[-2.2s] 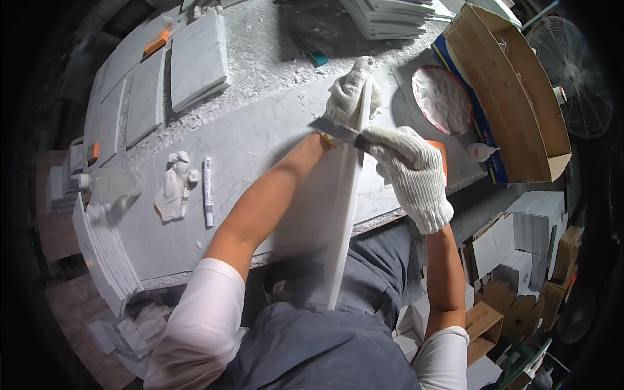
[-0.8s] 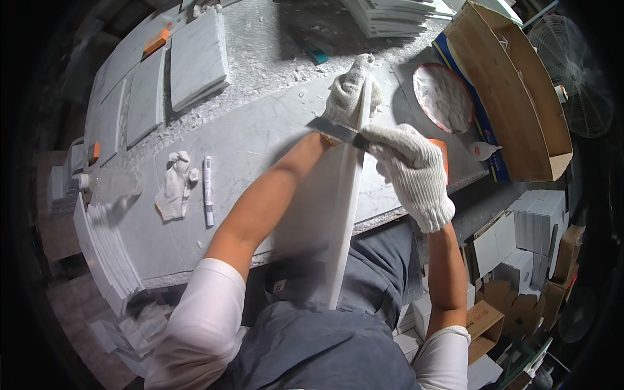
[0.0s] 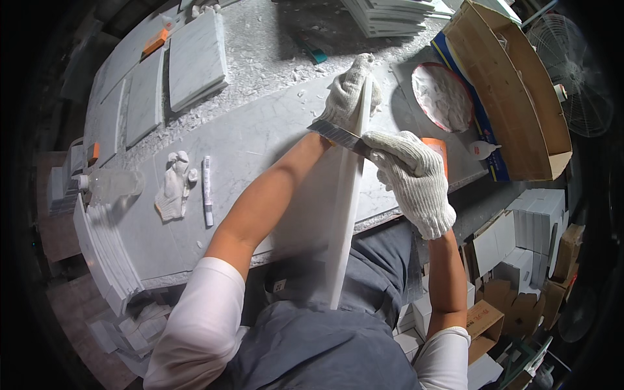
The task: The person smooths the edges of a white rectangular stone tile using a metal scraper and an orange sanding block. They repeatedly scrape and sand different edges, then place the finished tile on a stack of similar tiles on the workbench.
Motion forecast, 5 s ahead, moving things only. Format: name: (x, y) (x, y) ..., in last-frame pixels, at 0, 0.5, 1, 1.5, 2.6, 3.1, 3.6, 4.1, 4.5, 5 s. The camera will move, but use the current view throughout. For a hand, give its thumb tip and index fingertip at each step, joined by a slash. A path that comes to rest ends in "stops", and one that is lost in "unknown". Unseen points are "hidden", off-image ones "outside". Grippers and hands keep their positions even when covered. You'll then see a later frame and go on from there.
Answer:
white rectangular stone tile: (340, 200) (338, 199) (339, 198) (337, 196) (350, 194) (360, 194) (349, 211) (317, 185) (337, 191) (369, 194)
flat metal scraper: (346, 140) (345, 136) (341, 150) (345, 144) (450, 111) (447, 107) stops
orange sanding block: (436, 156) (436, 156) (436, 156) (436, 156) (436, 156) (394, 194) (332, 177) (401, 151) stops
left hand: (365, 70)/(371, 91) (360, 58)/(369, 99) (360, 57)/(370, 97) (358, 57)/(367, 99) (362, 67)/(373, 91) (373, 77)/(378, 95) (372, 73)/(379, 88) (327, 61)/(345, 88) (354, 61)/(364, 98) (382, 69)/(379, 98)
right hand: (368, 153)/(360, 134) (369, 156)/(360, 137) (370, 163)/(357, 145) (371, 161)/(358, 141) (449, 122)/(462, 108) (382, 220)/(402, 173) (353, 193)/(326, 159) (392, 166)/(406, 139) (368, 227)/(380, 175) (374, 232)/(395, 185)

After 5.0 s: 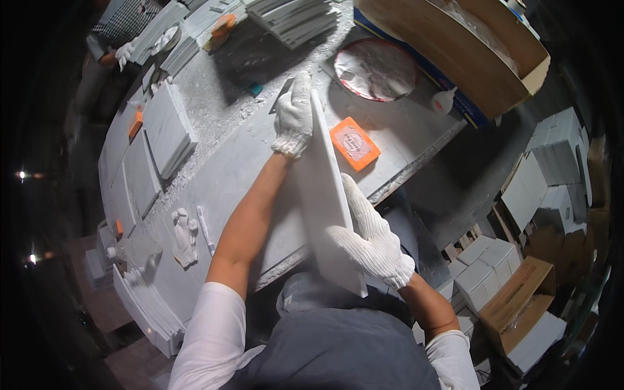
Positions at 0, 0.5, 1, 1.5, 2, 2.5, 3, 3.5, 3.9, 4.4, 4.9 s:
white rectangular stone tile: (326, 195) (330, 197) (313, 198) (294, 196) (322, 196) (319, 206) (286, 220) (268, 227) (265, 229) (264, 230) (270, 229)
flat metal scraper: (359, 80) (359, 80) (359, 80) (359, 80) (359, 80) (359, 80) (359, 80) (359, 80) (359, 80) (348, 68) (274, 113)
left hand: (299, 77)/(314, 102) (304, 76)/(317, 109) (285, 72)/(303, 110) (272, 78)/(289, 113) (291, 75)/(310, 109) (304, 90)/(295, 124) (242, 113)/(258, 148) (215, 124)/(244, 154) (209, 127)/(235, 151) (217, 124)/(238, 149) (221, 126)/(248, 143)
right hand: (328, 231)/(347, 178) (337, 212)/(350, 161) (316, 246)/(320, 203) (299, 259)/(303, 212) (328, 227)/(340, 183) (340, 228)/(337, 197) (303, 260)/(307, 212) (281, 252)/(273, 203) (308, 224)/(300, 189) (351, 77)/(343, 67) (302, 111)/(298, 98)

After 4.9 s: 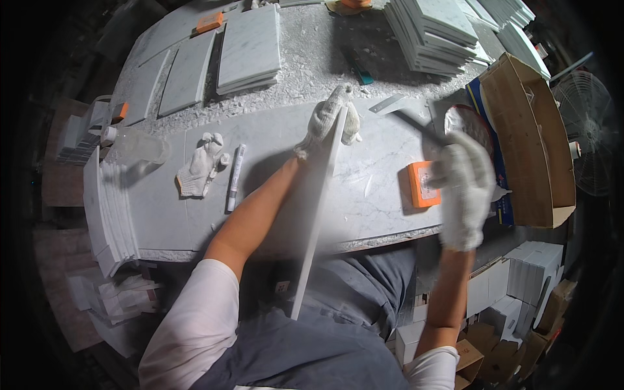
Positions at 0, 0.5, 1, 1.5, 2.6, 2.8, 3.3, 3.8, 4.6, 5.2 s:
white rectangular stone tile: (318, 212) (319, 216) (316, 216) (317, 217) (316, 216) (315, 216) (314, 216) (313, 214) (316, 211) (349, 215)
flat metal scraper: (423, 130) (333, 151) (322, 165) (320, 170) (322, 166) (321, 163) (316, 173) (421, 195) (472, 145) (472, 152)
left hand: (335, 90)/(347, 123) (349, 99)/(355, 119) (342, 90)/(350, 121) (344, 103)/(350, 124) (342, 83)/(351, 123) (340, 83)/(350, 125) (340, 86)/(353, 121) (334, 83)/(347, 119) (339, 84)/(347, 123) (386, 125)/(379, 120)
right hand: (445, 147)/(443, 133) (353, 160)/(352, 144) (340, 178)/(337, 161) (341, 180)/(339, 163) (343, 181)/(339, 163) (341, 181)/(339, 165) (338, 188)/(335, 172) (441, 213)/(443, 194) (483, 129)/(487, 125) (368, 218)/(363, 201)

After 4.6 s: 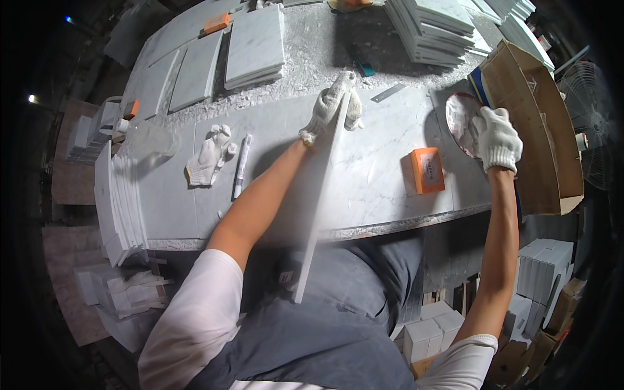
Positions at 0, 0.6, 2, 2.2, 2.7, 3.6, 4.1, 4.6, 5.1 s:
white rectangular stone tile: (320, 197) (353, 201) (273, 166) (286, 147) (330, 55) (313, 36) stops
left hand: (340, 74)/(348, 111) (386, 112)/(380, 108) (235, 153)/(240, 151) (252, 135)/(256, 134) (302, 113)/(309, 118) (322, 138)/(318, 130) (322, 140)/(319, 130) (326, 139)/(319, 130) (328, 133)/(322, 128)
right hand: (485, 116)/(489, 112) (370, 202)/(366, 186) (300, 213)/(298, 203) (311, 168)/(313, 165) (360, 44)/(357, 59) (338, 22)/(339, 35) (338, 20)/(341, 34) (337, 21)/(342, 34) (341, 19)/(347, 33)

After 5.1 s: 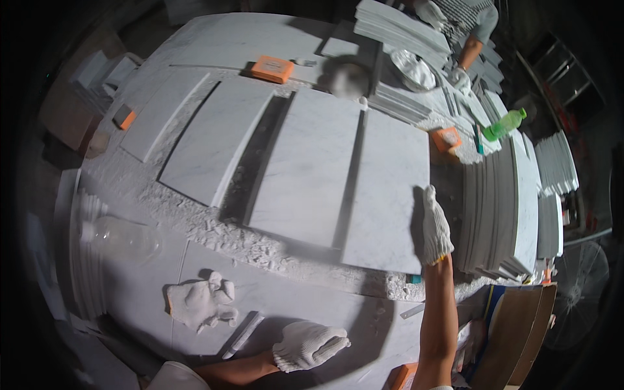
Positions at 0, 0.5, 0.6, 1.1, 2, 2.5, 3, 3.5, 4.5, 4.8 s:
white rectangular stone tile: (388, 193) (274, 186) (235, 181) (226, 142) (215, 136) stops
white marker pen: (243, 335) (243, 335) (243, 335) (243, 335) (243, 335) (243, 335) (243, 335) (242, 326) (186, 296) (139, 271)
left hand: (346, 343)/(342, 335) (357, 339)/(346, 335) (357, 342)/(347, 336) (357, 348)/(351, 341) (342, 340)/(348, 329) (346, 331)/(340, 322) outside/(293, 387) (236, 341)/(234, 333) (171, 318)/(168, 304) (135, 299)/(132, 285)
right hand: (428, 189)/(417, 194) (333, 161)/(313, 155) (285, 148)/(268, 152) (258, 119)/(256, 134) (324, 377)/(324, 349) outside outside outside/(357, 384) (374, 329)/(401, 313) (288, 349)/(291, 337)

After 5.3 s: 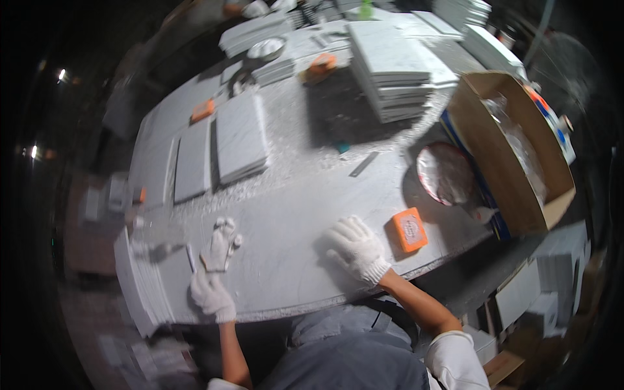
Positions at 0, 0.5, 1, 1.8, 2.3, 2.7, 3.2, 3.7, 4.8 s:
left hand: (215, 275)/(202, 270) (233, 274)/(221, 267) (236, 315)/(223, 309) (251, 359)/(253, 356) (241, 389)/(244, 388) outside (148, 334)/(154, 332) (112, 327)/(106, 323) (127, 278)/(129, 276)
right hand: (331, 251)/(331, 233) (333, 242)/(331, 224) (258, 284)/(255, 277) (251, 309)/(246, 305) (137, 302)/(124, 293) (135, 296)/(132, 280) (132, 264)/(129, 251) (114, 303)/(118, 303) (110, 228)/(112, 232)

